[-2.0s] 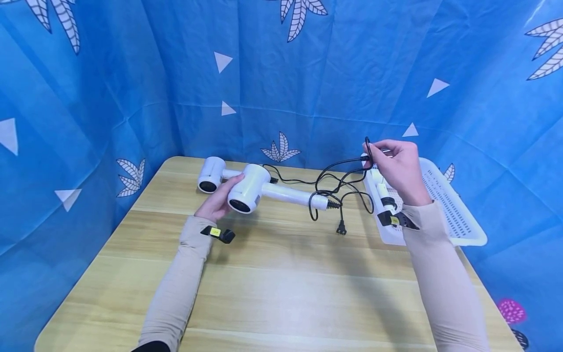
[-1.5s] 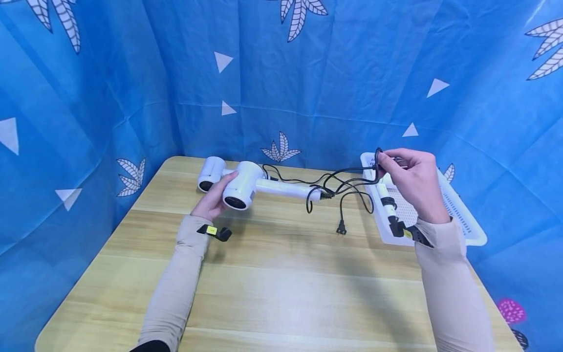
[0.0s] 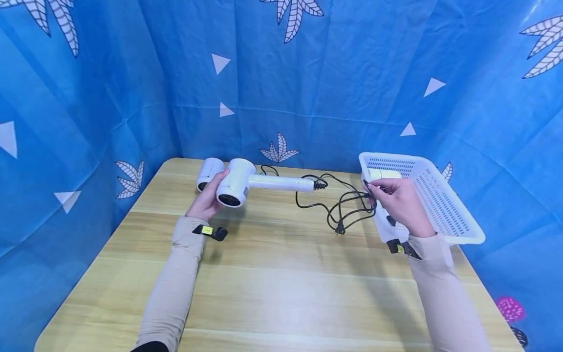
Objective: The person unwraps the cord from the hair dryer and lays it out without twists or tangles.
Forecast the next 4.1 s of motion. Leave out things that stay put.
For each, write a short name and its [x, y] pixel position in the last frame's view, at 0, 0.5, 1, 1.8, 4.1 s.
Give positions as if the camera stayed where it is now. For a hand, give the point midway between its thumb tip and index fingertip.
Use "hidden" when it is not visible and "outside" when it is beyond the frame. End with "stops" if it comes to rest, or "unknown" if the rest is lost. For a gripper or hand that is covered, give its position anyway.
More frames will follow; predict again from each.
white hair dryer with black end and black cord: [241, 181] [232, 178] [206, 180] [199, 202] hidden
left hand: [225, 172] [216, 170] [190, 173] [186, 194] unknown
right hand: [363, 187] [363, 186] [369, 184] [372, 186] [383, 249]

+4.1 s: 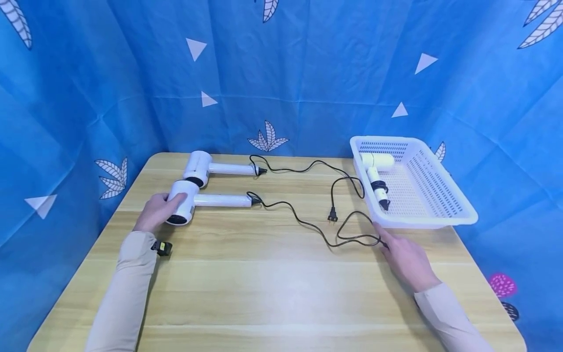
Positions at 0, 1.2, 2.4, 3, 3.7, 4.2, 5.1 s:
right hand: [375, 237] [407, 203] [381, 208] [379, 203] [383, 189] stops

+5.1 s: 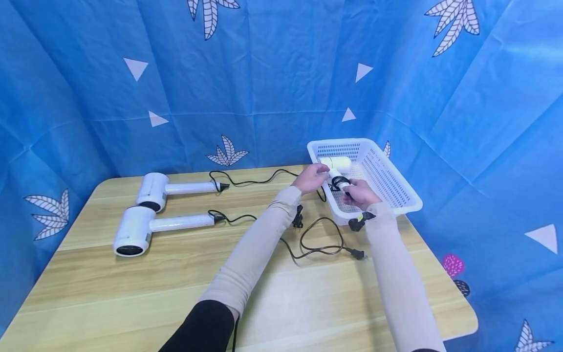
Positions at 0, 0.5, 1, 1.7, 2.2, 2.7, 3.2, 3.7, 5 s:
cream-white hair dryer with white grille and black cord: [333, 168] [332, 165] [333, 164] [310, 150] [248, 182] [204, 198] [192, 195] [177, 192] [186, 196]
left hand: [326, 171] [326, 171] [322, 168] [293, 148] [238, 167] [197, 190] [182, 189] [167, 188] [175, 190]
right hand: [340, 185] [350, 178] [361, 179] [353, 161] [302, 178] [251, 205] [232, 218] [218, 235] [226, 246]

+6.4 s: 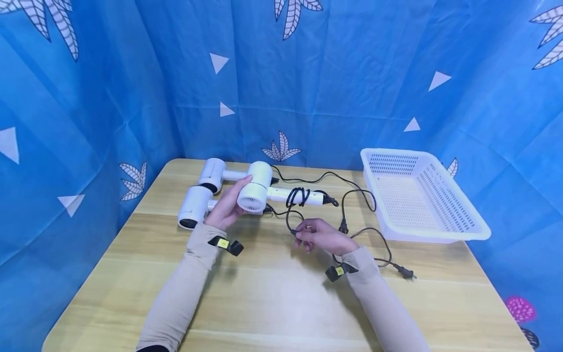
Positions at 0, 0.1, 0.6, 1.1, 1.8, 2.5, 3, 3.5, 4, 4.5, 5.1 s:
cream-white hair dryer with white grille and black cord: [260, 190] [261, 190] [261, 190] [265, 193] [270, 198] [270, 199] [270, 199] [268, 198] stops
left hand: [250, 180] [250, 180] [250, 181] [254, 185] [260, 190] [261, 191] [261, 190] [259, 190] [256, 187] stops
right hand: [292, 236] [293, 235] [299, 229] [312, 220] [332, 207] [338, 200] [343, 195] [343, 195] [342, 199] [340, 210] [336, 221]

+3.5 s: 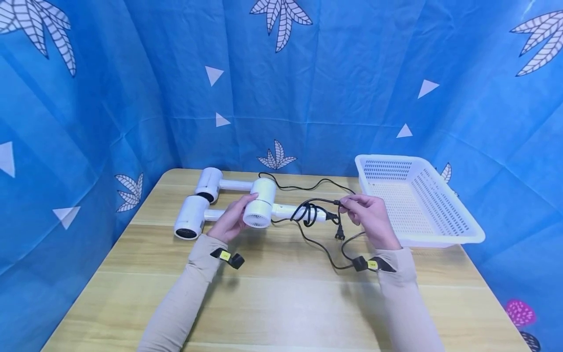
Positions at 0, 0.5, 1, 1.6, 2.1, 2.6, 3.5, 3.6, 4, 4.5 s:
right hand: [338, 201] [337, 205] [335, 216] [332, 227] [329, 233] [326, 235] [335, 220] [336, 217] [339, 211] [346, 202]

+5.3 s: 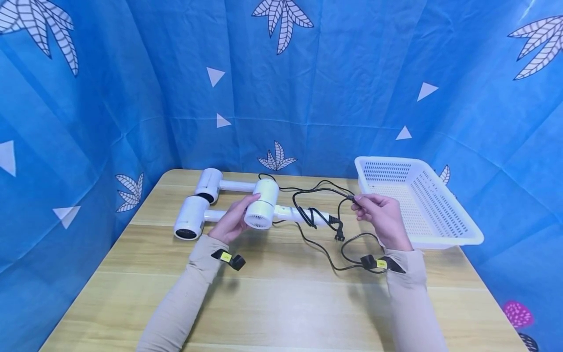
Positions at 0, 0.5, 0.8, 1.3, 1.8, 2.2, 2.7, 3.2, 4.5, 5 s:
right hand: [351, 198] [352, 197] [348, 201] [341, 211] [336, 226] [334, 233] [333, 238] [335, 237] [346, 214] [354, 201]

